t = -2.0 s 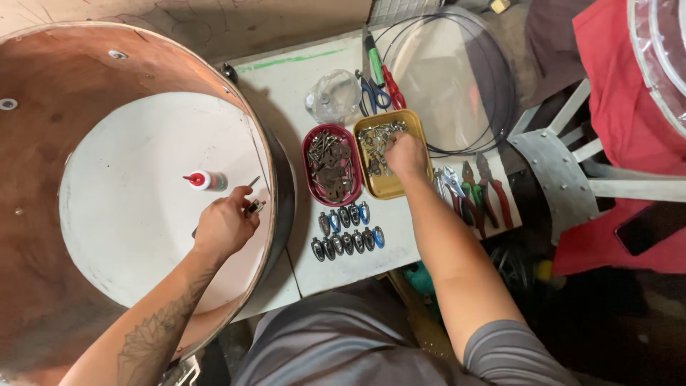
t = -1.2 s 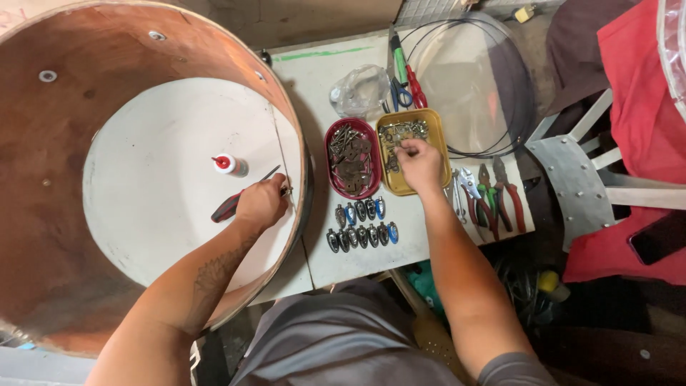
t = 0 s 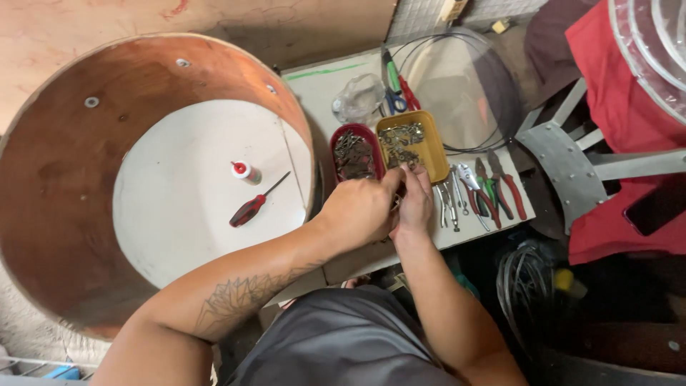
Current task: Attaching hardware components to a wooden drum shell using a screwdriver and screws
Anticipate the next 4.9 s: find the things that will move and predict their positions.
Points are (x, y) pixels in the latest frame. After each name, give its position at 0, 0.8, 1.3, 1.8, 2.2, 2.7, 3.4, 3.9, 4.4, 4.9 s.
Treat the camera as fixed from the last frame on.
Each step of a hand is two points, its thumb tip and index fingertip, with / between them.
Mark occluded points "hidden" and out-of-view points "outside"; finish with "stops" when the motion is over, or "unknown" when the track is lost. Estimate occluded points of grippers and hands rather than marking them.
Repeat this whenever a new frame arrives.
chrome drum lug: (397, 199) (501, 235) (496, 237) (491, 246) (481, 221) (392, 210) (336, 225) (329, 222) (320, 230) (320, 223)
silver washer: hidden hidden hidden hidden hidden (363, 159) (327, 175) (303, 186) (298, 190) (284, 175)
small metal screw: hidden hidden hidden hidden hidden (386, 161) (338, 174) (305, 184) (296, 179) (286, 175)
left hand: (392, 214)/(391, 183) (361, 121)/(352, 97) (357, 105)/(354, 97) (357, 106)/(350, 92) (360, 89)/(354, 96) (362, 157)/(367, 148) (307, 185)/(311, 177) (294, 181)/(290, 176) (294, 188)/(290, 184) (289, 181)/(287, 163)
right hand: (408, 167)/(406, 171) (521, 205)/(524, 208) (518, 207)/(517, 212) (512, 217)/(512, 218) (499, 189)/(500, 199) (384, 164)/(384, 163) (313, 186)/(315, 180) (311, 183)/(307, 174) (300, 189)/(296, 179) (295, 182)/(298, 163)

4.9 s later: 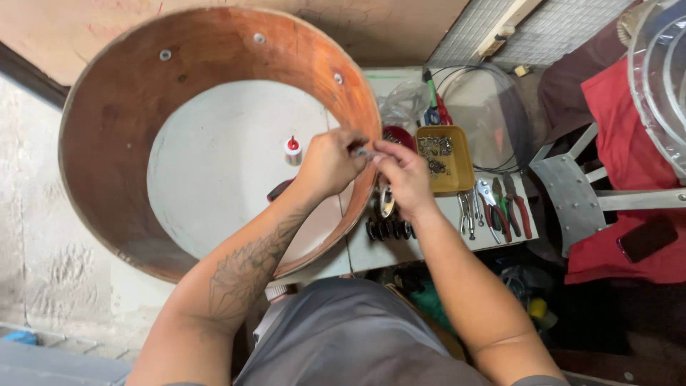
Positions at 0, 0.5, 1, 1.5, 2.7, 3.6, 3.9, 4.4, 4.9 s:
red and black screwdriver: (281, 190) (281, 190) (281, 190) (281, 190) (281, 190) (297, 181) (297, 183) (301, 173) (313, 174)
chrome drum lug: (387, 200) (421, 185) (412, 200) (410, 205) (407, 155) (397, 163) (398, 162) (394, 160) (391, 159)
silver washer: (362, 152) (354, 157) (364, 163) (368, 165) hidden (369, 163) stops
left hand: (366, 157)/(366, 142) (348, 159)/(355, 150) (361, 162)/(361, 156) (370, 163)/(364, 161) (406, 171)/(401, 133) (282, 203)/(271, 187) (285, 205)/(277, 193) (280, 186)/(280, 172) (289, 186)/(289, 171)
right hand: (374, 159)/(375, 144) (422, 148)/(420, 139) (412, 167)/(413, 162) (410, 171)/(410, 166) (427, 141)/(420, 130) (392, 169)/(399, 153) (391, 169)/(398, 152) (387, 168)/(392, 149) (387, 169)/(390, 149)

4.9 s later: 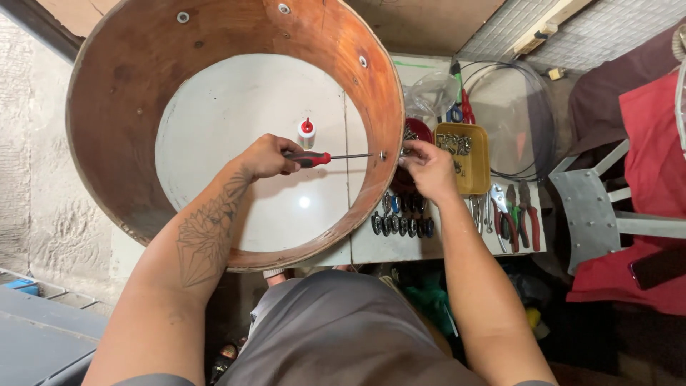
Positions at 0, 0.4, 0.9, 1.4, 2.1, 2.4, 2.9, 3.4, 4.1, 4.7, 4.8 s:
red and black screwdriver: (324, 159) (329, 158) (328, 158) (328, 156) (327, 156) (327, 155) (327, 153) (328, 152) (327, 149) (316, 164) (316, 174)
left hand: (298, 168)/(300, 153) (301, 167)/(303, 152) (302, 168)/(304, 152) (300, 165)/(302, 149) (300, 164)/(302, 149) (300, 164)/(303, 148) (300, 161)/(303, 143) (300, 157)/(304, 136) (299, 154)/(302, 134) (296, 168)/(297, 155) (298, 178)/(297, 169)

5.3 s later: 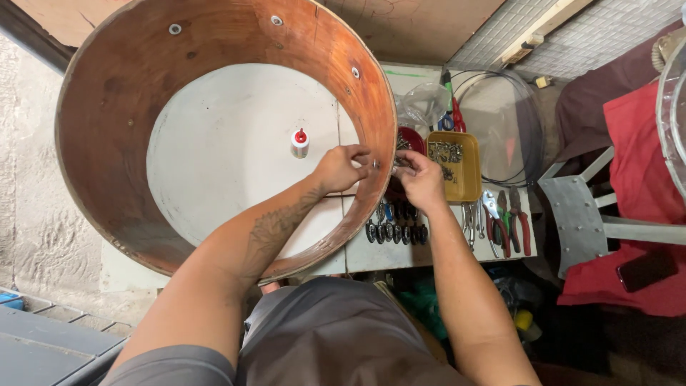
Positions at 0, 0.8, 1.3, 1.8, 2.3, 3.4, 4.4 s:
chrome drum lug: (402, 163) (404, 177) (422, 192) (473, 241) (494, 249) (494, 241) (498, 245)
silver washer: (375, 164) (375, 162) (379, 117) hidden hidden hidden hidden
small metal screw: (375, 164) (374, 162) (382, 123) hidden hidden hidden hidden
left hand: (370, 171)/(368, 153) (371, 173)/(373, 158) (376, 122)/(376, 116) (477, 171)/(470, 173) (435, 189)/(426, 186) (475, 148)/(473, 151) (454, 174)/(444, 169)
right hand: (393, 172)/(399, 150) (402, 183)/(410, 166) (414, 197)/(424, 182) (472, 247)/(480, 238) (493, 255)/(503, 246) stops

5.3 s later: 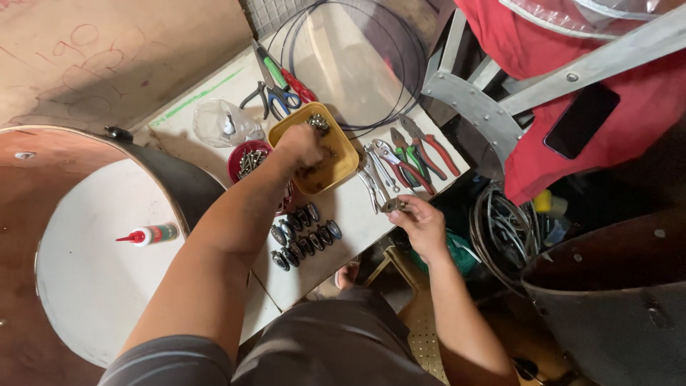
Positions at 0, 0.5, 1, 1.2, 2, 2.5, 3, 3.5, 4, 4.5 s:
chrome drum lug: (393, 206) (320, 186) (170, 247) (141, 265) (127, 268) (141, 270) (138, 277) (132, 279) (130, 277) (178, 248)
left hand: (319, 154)/(314, 153) (285, 163)/(283, 168) (155, 238)/(156, 239) (119, 265)/(125, 268) (126, 266)/(133, 265) (112, 284)/(114, 268) (113, 292)/(118, 278) (110, 292)/(113, 278) (111, 289)/(116, 275) (140, 283)/(140, 271)
right hand: (393, 213)/(400, 197) (324, 188)/(319, 172) (176, 247)/(162, 227) (145, 264)/(130, 247) (134, 265)/(115, 254) (150, 266)/(125, 258) (144, 274)/(123, 263) (137, 276)/(119, 266) (136, 275)/(118, 263) (185, 245)/(166, 233)

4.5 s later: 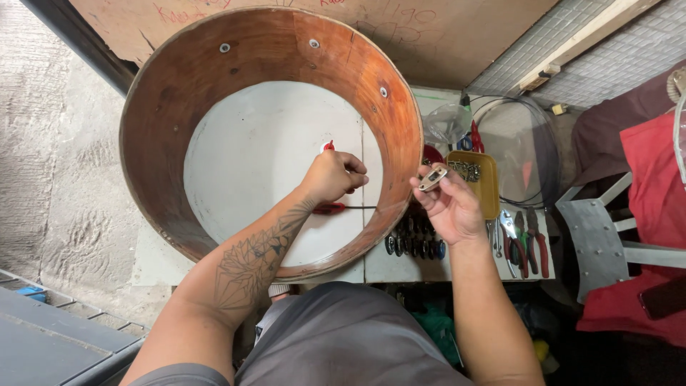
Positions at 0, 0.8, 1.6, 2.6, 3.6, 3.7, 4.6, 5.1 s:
red and black screwdriver: (341, 207) (341, 207) (341, 207) (346, 191) (360, 178) stops
chrome drum lug: (432, 179) (448, 200) (430, 189) (426, 178) stops
left hand: (362, 181)/(363, 173) (390, 174)/(391, 170) (404, 175)/(403, 171) (329, 199)/(322, 197) (333, 186)/(338, 181) (331, 185)/(335, 179) (331, 183)/(339, 174) (329, 183)/(337, 173)
right hand: (442, 181)/(434, 164) (455, 203)/(451, 190) (430, 193)/(434, 181) (420, 184)/(429, 167) stops

